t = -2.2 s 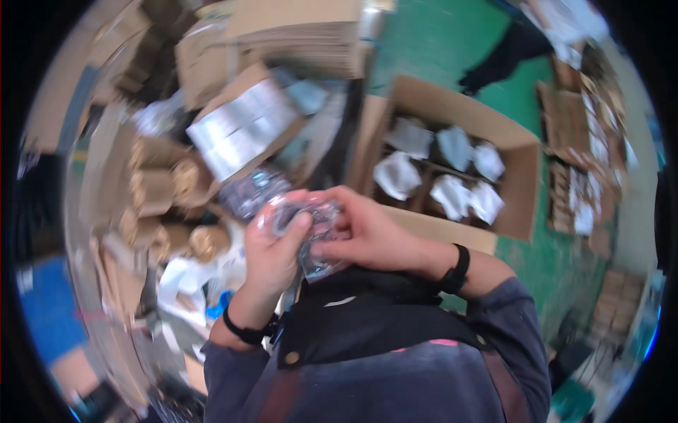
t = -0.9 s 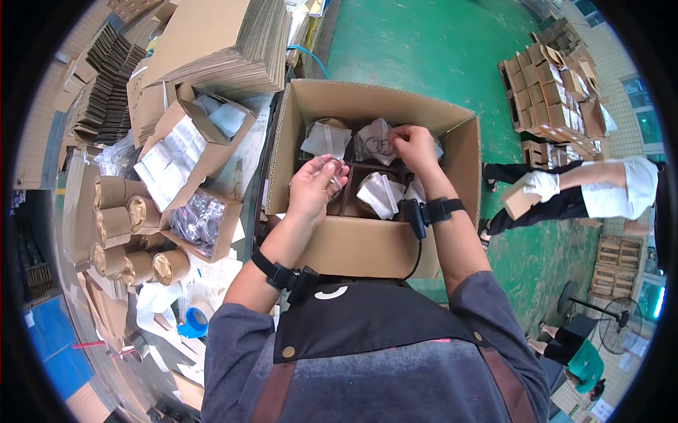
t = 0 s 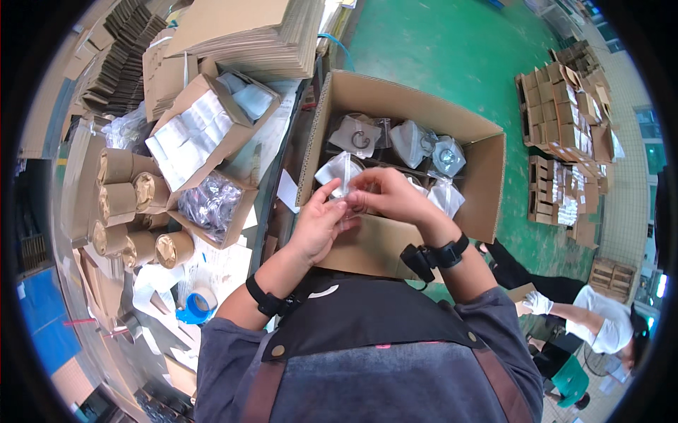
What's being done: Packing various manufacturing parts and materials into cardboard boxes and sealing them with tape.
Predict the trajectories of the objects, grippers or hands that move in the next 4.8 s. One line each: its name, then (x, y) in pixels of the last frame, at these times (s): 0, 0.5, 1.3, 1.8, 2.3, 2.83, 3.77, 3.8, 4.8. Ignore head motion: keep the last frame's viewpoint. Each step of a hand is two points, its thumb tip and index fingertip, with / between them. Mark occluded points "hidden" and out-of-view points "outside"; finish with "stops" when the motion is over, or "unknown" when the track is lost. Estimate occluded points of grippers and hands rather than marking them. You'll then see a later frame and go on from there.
flat cardboard liner sheet: (233, 21) (233, 21) (233, 21) (233, 21) (233, 21) outside (399, 160) (401, 162) (405, 168)
clear bag with metal rings: (347, 201) (363, 164) (389, 195) (415, 198) (415, 198) (415, 198) hidden hidden hidden
clear bag with metal rings: hidden hidden (308, 238) (447, 199) (451, 199) (485, 217) hidden hidden hidden
left hand: (343, 201)/(341, 182) (213, 205)/(202, 203) (299, 232)/(288, 220) (382, 216)/(386, 198) (265, 76)/(250, 66) (247, 52)/(278, 10) (397, 171)/(388, 132) (398, 168)/(387, 130) (398, 176)/(380, 134)
right hand: (355, 191)/(357, 185) (365, 170)/(368, 158) (399, 197)/(404, 188) (450, 195)/(451, 190) (454, 205)/(462, 188) (523, 243)/(567, 226) (404, 200)/(421, 146) (405, 201)/(420, 147) (469, 178)/(475, 157)

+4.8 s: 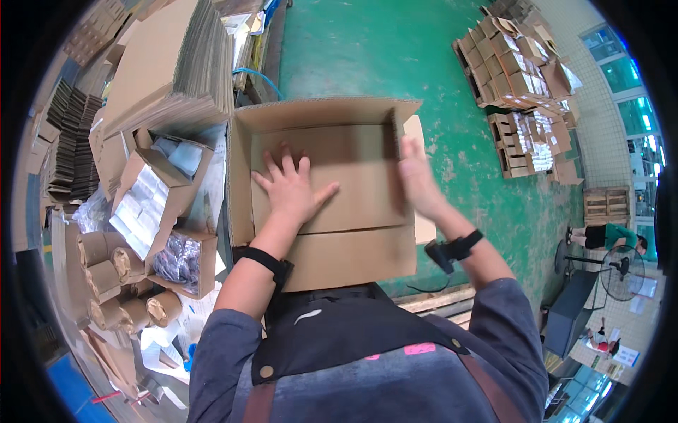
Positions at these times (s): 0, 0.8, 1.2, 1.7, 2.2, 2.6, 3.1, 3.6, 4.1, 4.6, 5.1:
cardboard box packed with parts: (326, 192) (324, 187) (328, 188) (330, 191) (327, 189) (323, 173) (321, 165) (324, 177) stops
left hand: (331, 187)/(301, 153) (201, 212)/(209, 194) (326, 194)/(306, 154) (263, 239)/(294, 222) (267, 244)/(288, 224) (287, 244)/(286, 223) (333, 202)/(326, 170) (326, 201)/(308, 169) (322, 194)/(311, 164) (320, 185)/(311, 164) (316, 184)/(311, 172)
right hand: (399, 165)/(402, 141) (350, 177)/(353, 139) (351, 178)/(354, 140) unknown

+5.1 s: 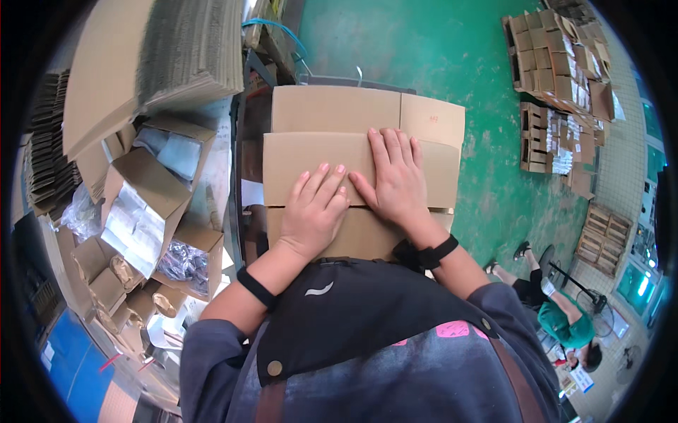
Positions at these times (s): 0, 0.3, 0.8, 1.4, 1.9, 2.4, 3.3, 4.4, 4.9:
cardboard box packed with parts: (360, 201) (359, 197) (356, 190) (338, 201) (340, 175) (300, 176) (306, 214) hidden (360, 169)
blue tape dispenser: (206, 339) (206, 339) (206, 339) (206, 339) (206, 339) (206, 339) (187, 304) (474, 217) (472, 216)
left hand: (345, 202)/(341, 189) (350, 219)/(347, 182) (351, 234)/(360, 197) (345, 199)/(350, 163) (355, 215)/(337, 185) (296, 199)/(265, 178) (291, 208)/(281, 182) unknown
right hand: (356, 171)/(376, 131) (373, 177)/(377, 142) (372, 179)/(372, 159) (401, 162)/(405, 121) (378, 157)/(377, 131) (232, 374)/(223, 368) (198, 315)/(182, 289) (499, 203)/(487, 216) (499, 203)/(486, 211)

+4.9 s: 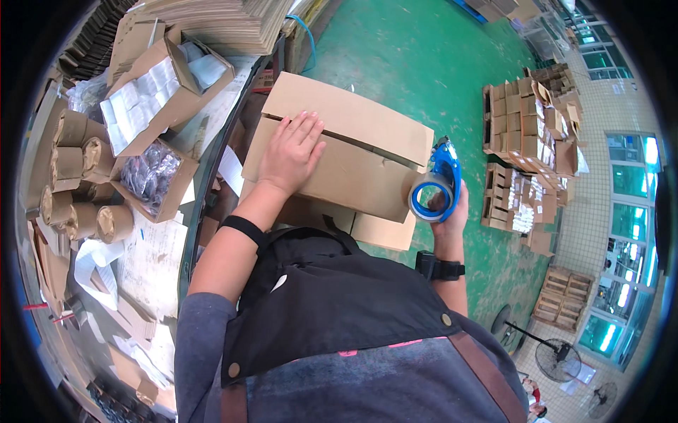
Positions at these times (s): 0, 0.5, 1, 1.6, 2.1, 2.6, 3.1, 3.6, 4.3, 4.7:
cardboard box packed with parts: (339, 146) (339, 146) (333, 150) (337, 154) (327, 153) (327, 153) (333, 158) (315, 149) (352, 148) (380, 145)
blue tape dispenser: (438, 184) (451, 151) (384, 145) (373, 146) (383, 150) (305, 123) (307, 123) (298, 123) (436, 167) (454, 184)
left hand: (320, 144)/(320, 122) (320, 145)/(320, 123) (316, 135)/(317, 120) (306, 104)/(300, 83) (351, 132)/(354, 140) (232, 105)/(237, 111) (284, 138)/(283, 141) (270, 93)/(285, 91) (311, 104)/(313, 82) (384, 128)/(375, 103)
right hand: (462, 181)/(450, 185) (481, 149)/(464, 148) (409, 132)/(407, 152) (402, 135)/(406, 154) (411, 140)/(413, 158) (332, 108)/(349, 127) (337, 106)/(353, 124) (328, 106)/(344, 123) (447, 166)/(444, 181) (460, 186)/(459, 198)

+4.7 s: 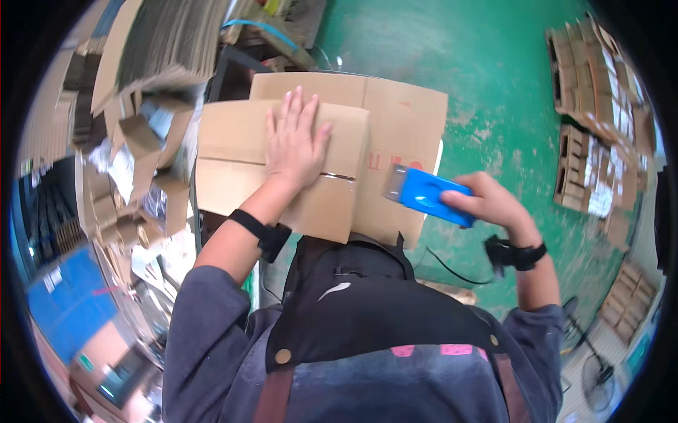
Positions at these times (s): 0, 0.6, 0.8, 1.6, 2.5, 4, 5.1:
cardboard box packed with parts: (284, 167) (319, 159) (295, 154) (315, 150) (275, 179) (449, 368) (452, 332)
blue tape dispenser: (429, 195) (422, 185) (468, 204) (187, 261) hidden hidden hidden
left hand: (326, 125)/(312, 95) (358, 218)/(359, 184) (394, 247)/(419, 213) (201, 271)/(190, 272) (212, 114)/(231, 117) (512, 354)/(504, 353) (476, 319)/(471, 313)
right hand: (442, 195)/(454, 207) (417, 197)/(426, 198) (468, 208)/(465, 211) (410, 158)/(406, 155) (347, 231)/(336, 228) (411, 376)/(411, 364) (429, 353)/(424, 345)

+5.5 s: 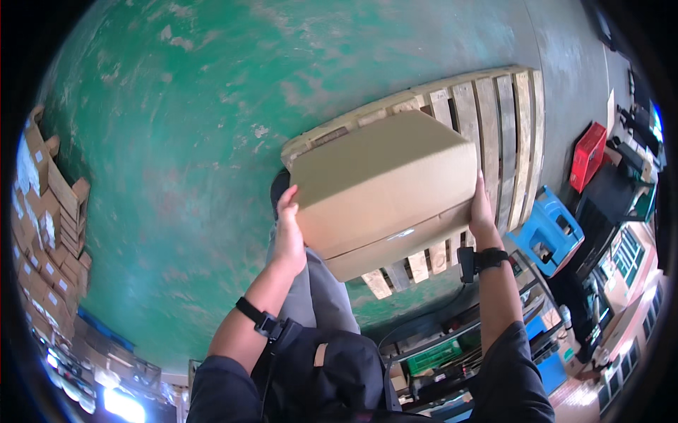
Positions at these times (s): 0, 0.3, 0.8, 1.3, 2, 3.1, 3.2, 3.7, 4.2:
flattened carton with red symbols: (306, 419) (306, 419) (306, 419) (306, 419) (299, 406) outside stops
left hand: (290, 201)/(298, 185) (268, 201)/(256, 199) (186, 328)/(183, 320) (299, 340)/(294, 315) (354, 400)/(358, 396) outside outside outside outside
right hand: (481, 169)/(466, 173) (486, 180)/(482, 175) (401, 389)/(398, 384) (280, 401)/(278, 399) (269, 394)/(256, 384) outside outside outside outside

